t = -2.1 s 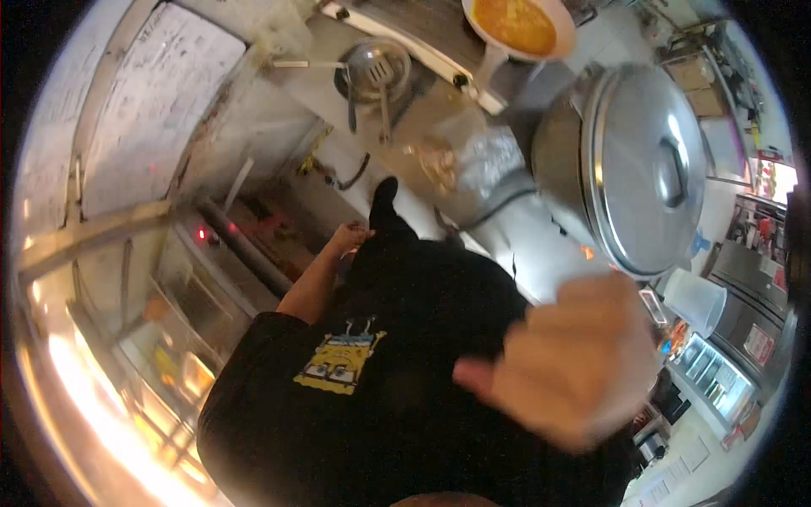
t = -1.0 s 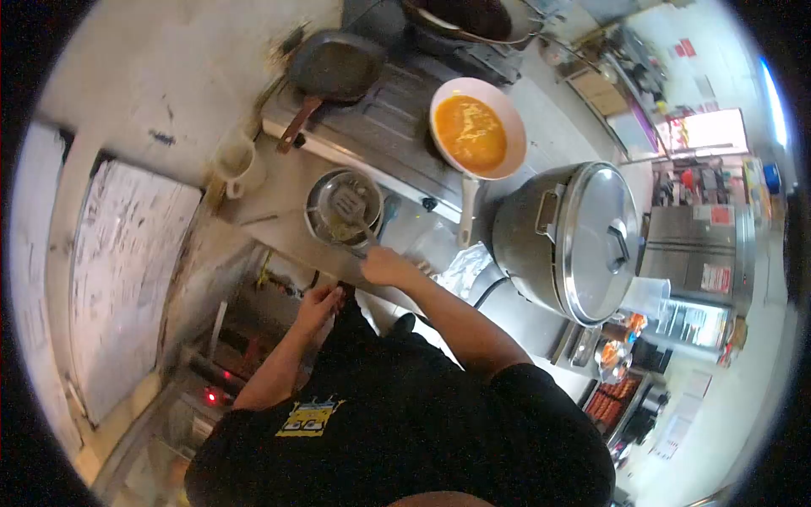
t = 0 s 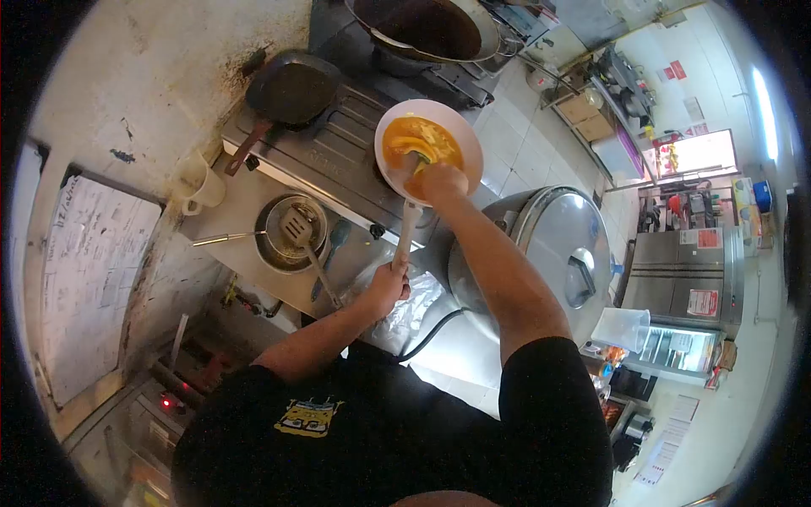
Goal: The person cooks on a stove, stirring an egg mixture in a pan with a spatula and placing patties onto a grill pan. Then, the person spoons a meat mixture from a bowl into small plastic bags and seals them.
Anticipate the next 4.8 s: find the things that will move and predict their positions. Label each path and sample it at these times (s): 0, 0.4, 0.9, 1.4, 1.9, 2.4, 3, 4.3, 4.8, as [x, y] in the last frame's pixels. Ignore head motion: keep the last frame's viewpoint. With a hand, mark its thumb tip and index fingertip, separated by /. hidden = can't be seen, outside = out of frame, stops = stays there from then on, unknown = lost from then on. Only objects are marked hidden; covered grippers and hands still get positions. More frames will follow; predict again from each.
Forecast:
dark silicone spatula: [419, 165] [447, 142] [437, 158] [436, 190] [440, 162] [427, 188] [334, 259] [308, 275] [308, 275]
left hand: [405, 255]/[405, 273] [405, 255]/[407, 274] [385, 222]/[362, 217] [320, 71]/[305, 54] [250, 112]/[231, 102] [247, 155]/[245, 162] [231, 154]/[229, 161] [249, 159]/[246, 162] [249, 160]/[245, 161]
right hand: [431, 178]/[431, 179] [463, 152]/[465, 151] [459, 159]/[461, 158] [465, 188]/[469, 187] [448, 184]/[451, 186] [427, 237]/[434, 226] [345, 289]/[346, 275] [403, 324]/[416, 317] [395, 323]/[411, 315]

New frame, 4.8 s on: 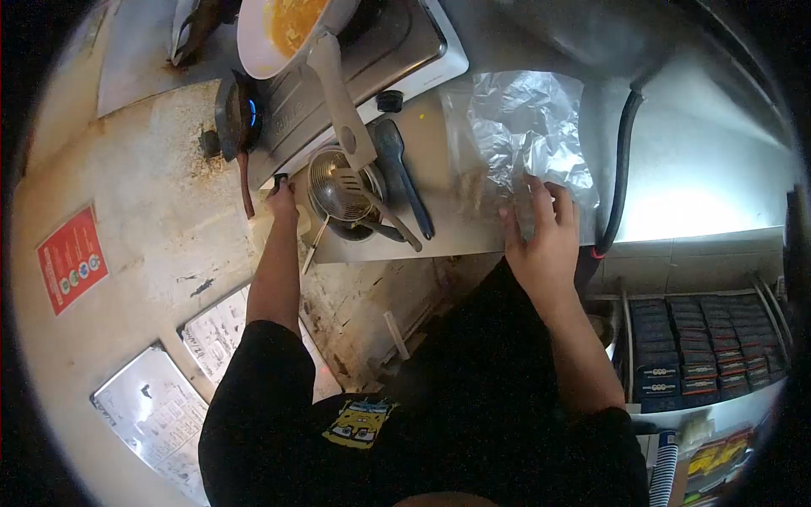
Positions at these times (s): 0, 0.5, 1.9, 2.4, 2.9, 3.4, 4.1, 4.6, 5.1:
clear plastic bag of patties: [507, 158] [507, 158] [509, 172] [506, 169] [349, 281] [292, 340] [327, 341] [484, 254] [495, 179]
left hand: [283, 178]/[286, 181] [283, 178]/[286, 183] [502, 211]/[439, 165] [499, 236]/[454, 189] [275, 418]/[303, 301] [266, 342]/[304, 321] [299, 345]/[322, 333] [424, 280]/[455, 265] [457, 189]/[453, 180]
right hand: [515, 213]/[533, 177] [512, 210]/[533, 176] [706, 214]/[719, 201] [517, 223]/[546, 171] [346, 448]/[393, 331] [223, 403]/[226, 388] [320, 418]/[321, 401] [675, 181]/[709, 151] [743, 295]/[744, 289]

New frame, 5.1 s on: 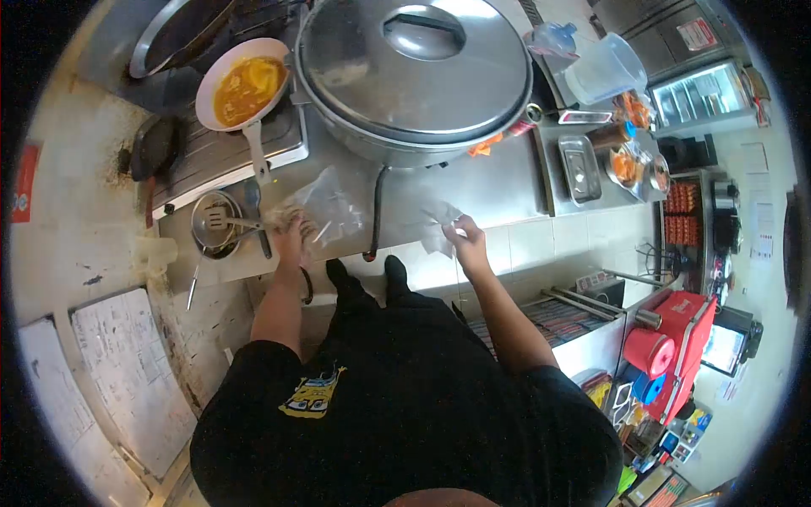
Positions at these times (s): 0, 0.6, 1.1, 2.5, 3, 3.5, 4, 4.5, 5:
left hand: [293, 214]/[290, 212] [392, 227]/[398, 224] [438, 255]/[428, 250] [496, 254]/[496, 246] [500, 249]/[501, 243] [487, 249]/[485, 245] [465, 244]/[462, 247] [452, 240]/[450, 244] [427, 247]/[426, 252]
right hand: [446, 228]/[448, 228] [439, 235]/[421, 231] [444, 251]/[440, 242] [487, 228]/[492, 223] [491, 225]/[482, 216] [495, 214]/[474, 203] [471, 206]/[452, 191] [456, 206]/[429, 209] [424, 204]/[409, 200]

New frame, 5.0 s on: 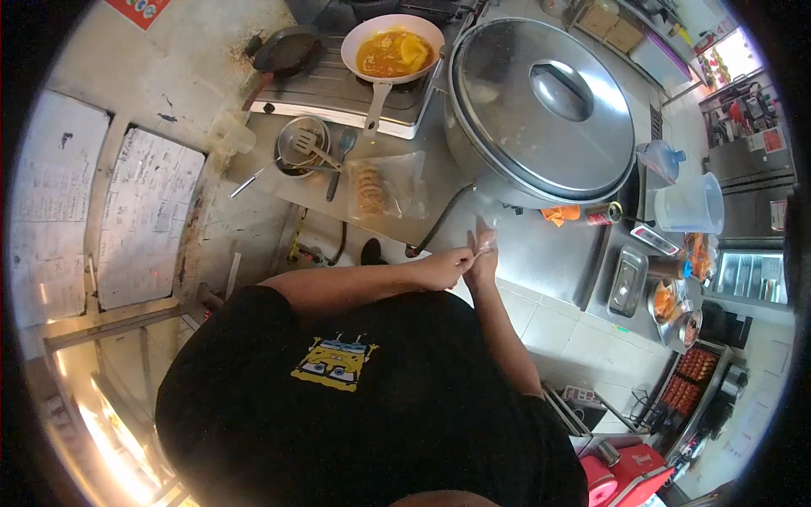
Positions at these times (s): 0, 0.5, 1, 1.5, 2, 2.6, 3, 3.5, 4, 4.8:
clear plastic bag of patties: [384, 188] [384, 188] [384, 180] [383, 184] [372, 172] [359, 196] [338, 204] [314, 207] [296, 204] [299, 189]
left hand: [473, 264]/[469, 269] [416, 243]/[417, 243] [364, 191]/[364, 191] [368, 205]/[372, 200] [341, 182]/[360, 180] [312, 178]/[331, 174] [280, 185]/[309, 187] [264, 196]/[288, 192] [251, 191]/[276, 188] [243, 175]/[277, 175]
right hand: [490, 229]/[477, 221] [417, 207]/[409, 208] [404, 199]/[416, 191] [389, 184]/[396, 183] [370, 195]/[371, 187] [385, 249]/[368, 221] [335, 230]/[320, 188] [295, 237]/[285, 202] [267, 240]/[270, 210] [277, 231]/[285, 199]

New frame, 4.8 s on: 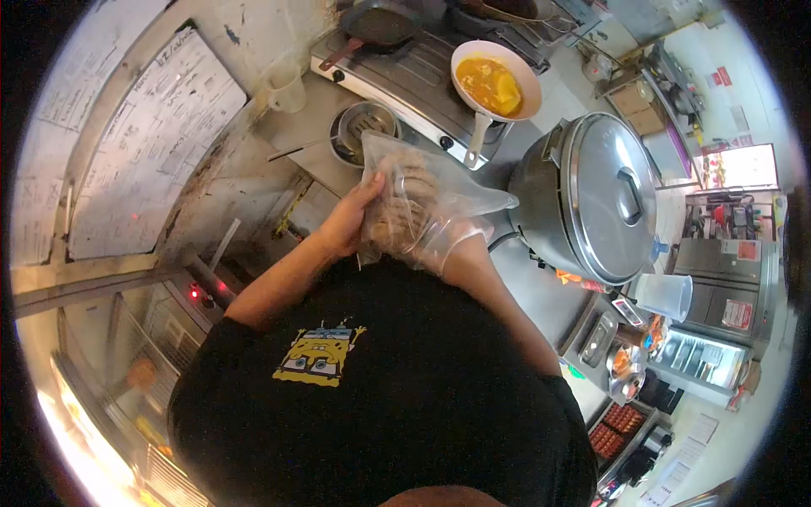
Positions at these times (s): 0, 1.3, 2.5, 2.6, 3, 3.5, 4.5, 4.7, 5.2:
clear plastic bag of patties: [418, 205] [481, 219] [344, 169] [333, 152] [292, 141] [281, 151] [283, 146] [285, 158] [284, 137]
round meat patty: hidden [545, 267] [478, 129] [454, 64] [385, 4] [376, 11] [362, 23] stops
round meat patty: hidden hidden hidden hidden hidden hidden outside outside [369, 20]
left hand: [378, 170]/[407, 183] [437, 229]/[442, 210] [297, 188]/[312, 182] [286, 171]/[302, 167] [254, 156]/[269, 153] [247, 164]/[259, 165] [247, 158]/[261, 159] [250, 173]/[262, 173] [246, 148]/[263, 147]
right hand: [405, 252]/[416, 217] [568, 282]/[544, 244] [499, 120]/[484, 97] [474, 54]/[459, 43] outside [374, 13]/[372, 16] outside outside [400, 8]/[374, 7]

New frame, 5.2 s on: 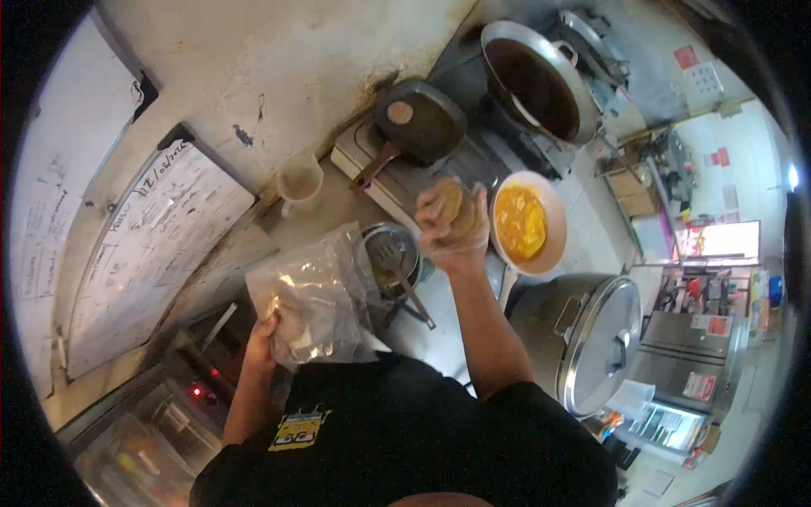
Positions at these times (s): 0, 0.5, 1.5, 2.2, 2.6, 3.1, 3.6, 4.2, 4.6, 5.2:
clear plastic bag of patties: [313, 300] [325, 296] [296, 301] [300, 300] [296, 303] [291, 306] [292, 303] [294, 303] [298, 302] [404, 317]
round meat patty: [445, 203] [469, 321] [432, 133] [419, 130] stops
round meat patty: [456, 210] [469, 325] hidden [445, 100] [431, 97] [419, 100] stops
round meat patty: [465, 217] [475, 329] hidden [451, 101] [437, 98] hidden hidden [449, 117] [440, 120] [440, 120]
left hand: [272, 316]/[286, 301] [279, 317]/[294, 301] [262, 323]/[274, 309] [266, 319]/[279, 309] [262, 323]/[274, 313] [259, 327]/[271, 316] [261, 325]/[273, 313] [260, 325]/[273, 314] [264, 321]/[274, 308] [363, 314]/[367, 302]
right hand: [485, 192]/[455, 182] [494, 304]/[472, 298] [429, 134]/[423, 123] [440, 92]/[440, 89] [427, 87]/[427, 83] [415, 93]/[420, 90] [423, 94]/[426, 92] [455, 104]/[454, 101] [454, 81]/[467, 82] [551, 340]/[547, 335]

